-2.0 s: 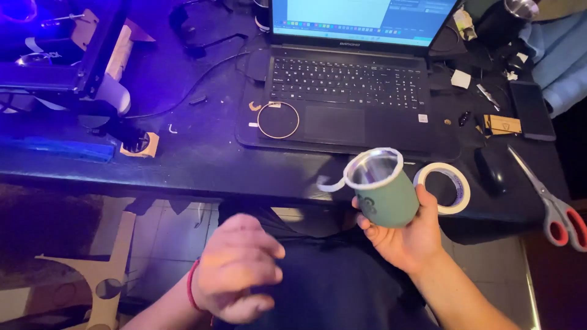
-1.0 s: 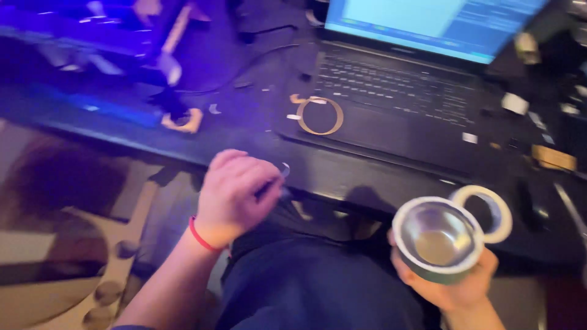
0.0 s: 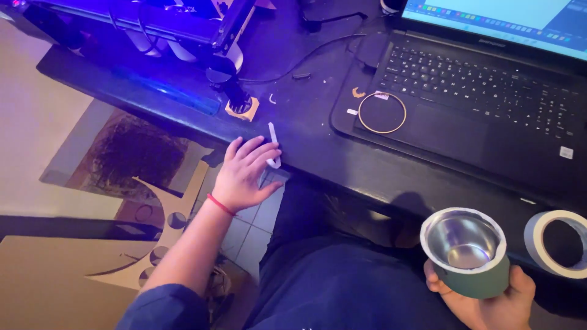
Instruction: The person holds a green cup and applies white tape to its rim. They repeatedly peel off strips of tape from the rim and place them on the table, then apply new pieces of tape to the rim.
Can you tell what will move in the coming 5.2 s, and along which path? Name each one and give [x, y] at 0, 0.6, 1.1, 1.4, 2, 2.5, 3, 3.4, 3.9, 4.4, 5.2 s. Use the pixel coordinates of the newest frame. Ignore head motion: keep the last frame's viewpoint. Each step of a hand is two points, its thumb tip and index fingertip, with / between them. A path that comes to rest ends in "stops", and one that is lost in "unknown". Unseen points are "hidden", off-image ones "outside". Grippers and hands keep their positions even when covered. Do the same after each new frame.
green metal cup: [466, 253] [448, 254] [413, 222] [360, 228] [409, 240] [444, 256] [447, 263] [447, 272] [450, 278] [447, 280] [444, 280]
left hand: [282, 182]/[279, 153] [248, 187]/[244, 160] [267, 308]/[270, 300] [275, 253]/[278, 245] [371, 248]/[371, 246] [409, 252]/[409, 259] [433, 260]/[427, 251] [439, 267]/[426, 262] [421, 273]/[437, 265] [424, 279]/[413, 266] [419, 279]/[416, 267]
right hand: [517, 266]/[458, 231] [488, 274]/[435, 227] [433, 252]/[409, 201] [377, 253]/[374, 210] [410, 279]/[428, 220] [459, 284]/[450, 229] [477, 279]/[446, 236] [474, 278]/[445, 242] [480, 284]/[446, 249] [474, 283]/[439, 252] [470, 283]/[438, 252]

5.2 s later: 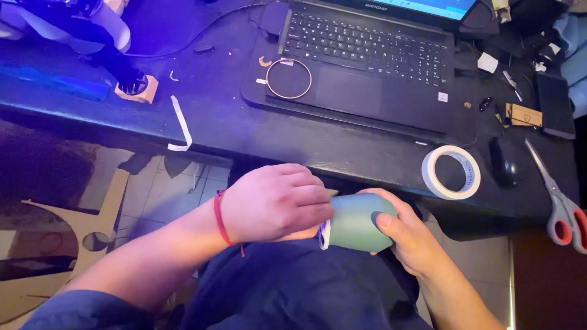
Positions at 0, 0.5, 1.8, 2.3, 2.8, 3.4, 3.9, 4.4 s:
green metal cup: [359, 222] [357, 219] [351, 217] [348, 231] [382, 249] [391, 185] [384, 186] [378, 191]
white tape strip: hidden hidden [322, 212] [312, 199] [318, 212] [321, 192] [303, 196] [324, 195]
left hand: [327, 219]/[326, 211] [324, 216]/[325, 205] [325, 229]/[316, 219] [308, 184]/[297, 177] [306, 209]/[332, 177] [298, 205]/[287, 219] [278, 209]/[276, 215] [323, 204]/[318, 215]
right hand: [376, 217]/[354, 200] [377, 213]/[354, 197] [357, 246]/[359, 193] [356, 265]/[349, 222] [430, 269]/[381, 210] [417, 214]/[405, 172] [382, 221]/[419, 176] [368, 226]/[415, 182]

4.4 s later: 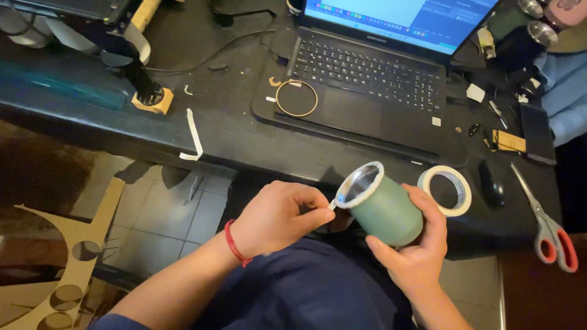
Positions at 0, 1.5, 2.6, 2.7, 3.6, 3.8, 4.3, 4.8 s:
green metal cup: [380, 204] [360, 206] [355, 212] [355, 212] [358, 215] [358, 216] [359, 219] [363, 221]
white tape strip: [333, 204] [163, 157] stops
left hand: [330, 214]/[324, 224] [125, 139]/[127, 157] [314, 213]/[328, 210] [317, 212]/[330, 212] [338, 222]/[331, 220] [339, 223]/[331, 221] [343, 236]/[339, 221] [339, 247]/[331, 235]
right hand: [370, 237]/[414, 197] [352, 236]/[386, 198] [389, 228]/[359, 195] [388, 228]/[358, 198] [377, 249]/[376, 199] [378, 249]/[376, 199] [347, 254]/[384, 212] [363, 256]/[381, 194]

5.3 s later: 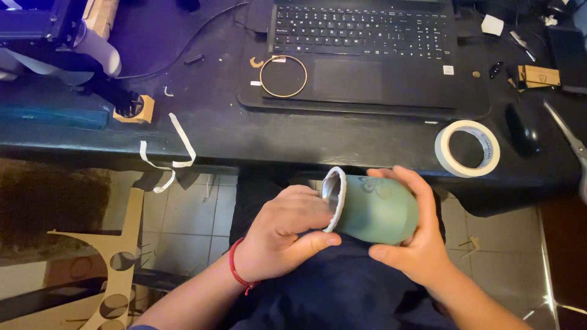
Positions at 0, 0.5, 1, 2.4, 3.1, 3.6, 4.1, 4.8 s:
green metal cup: [371, 206] [362, 218] [367, 221] [343, 221] [303, 197] [333, 136] [395, 132] [456, 194]
left hand: [342, 237]/[333, 235] [327, 243]/[325, 236] [332, 263]/[333, 241] [317, 238]/[310, 230] [269, 216]/[270, 209] [297, 150]/[302, 141] [353, 136]/[360, 129] [444, 211]/[453, 197]
right hand: [372, 252]/[397, 170] [355, 265]/[389, 196] [374, 264]/[383, 191] [336, 263]/[366, 221] [317, 245]/[328, 175] [334, 180]/[369, 111] [400, 191]/[435, 118] [461, 246]/[486, 161]

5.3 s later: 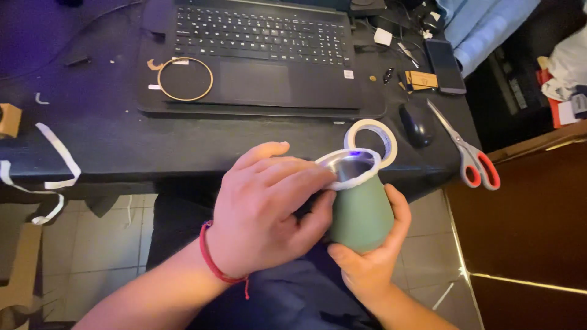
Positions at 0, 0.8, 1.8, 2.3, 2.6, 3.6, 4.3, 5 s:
green metal cup: [356, 202] [359, 202] [351, 198] [358, 186] [360, 179] [308, 278] [294, 258] [283, 243]
long white tape strip: hidden hidden [298, 187] [292, 165] [281, 159] [263, 210] [232, 206] [190, 226]
left hand: [323, 191]/[333, 179] [333, 197]/[332, 183] [275, 181]/[282, 190] [275, 172]/[272, 177] [247, 173]/[243, 171] [266, 220]/[260, 240] [229, 201]/[238, 204] [196, 221]/[206, 220]
right hand: [332, 248]/[388, 193] [321, 234]/[401, 206] [308, 218]/[376, 236] [351, 236]/[391, 183] [390, 199]/[355, 165] [326, 305]/[321, 278] [313, 292]/[299, 241] [301, 271]/[286, 214]

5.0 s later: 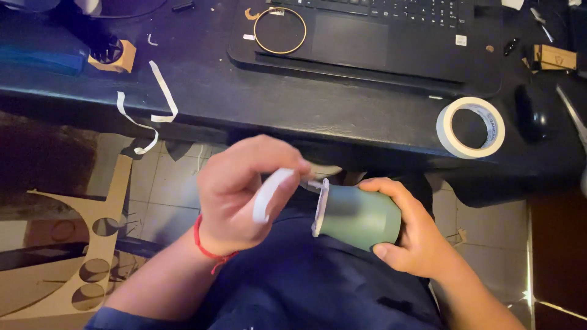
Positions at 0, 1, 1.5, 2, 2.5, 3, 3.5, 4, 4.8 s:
green metal cup: [357, 215] [356, 196] [353, 202] [344, 228] [345, 237] [347, 249] stops
long white tape strip: [288, 175] [303, 248] [289, 250] [309, 153] [309, 163] [306, 190] [296, 201] [299, 214] [253, 184]
left hand: [296, 171]/[302, 172] outside [234, 314]/[248, 316] [309, 110]/[312, 116] [307, 116]/[306, 127] [276, 159]/[265, 170] [305, 259]/[313, 255] [293, 223]/[296, 227] [215, 138]/[216, 143]
right hand: [374, 247]/[363, 186] [379, 214]/[362, 172] [372, 220]/[360, 176] [364, 251]/[343, 198] [370, 261]/[344, 206] [378, 257]/[339, 220] [371, 247]/[334, 217] [371, 253]/[333, 217] [371, 257]/[335, 219]

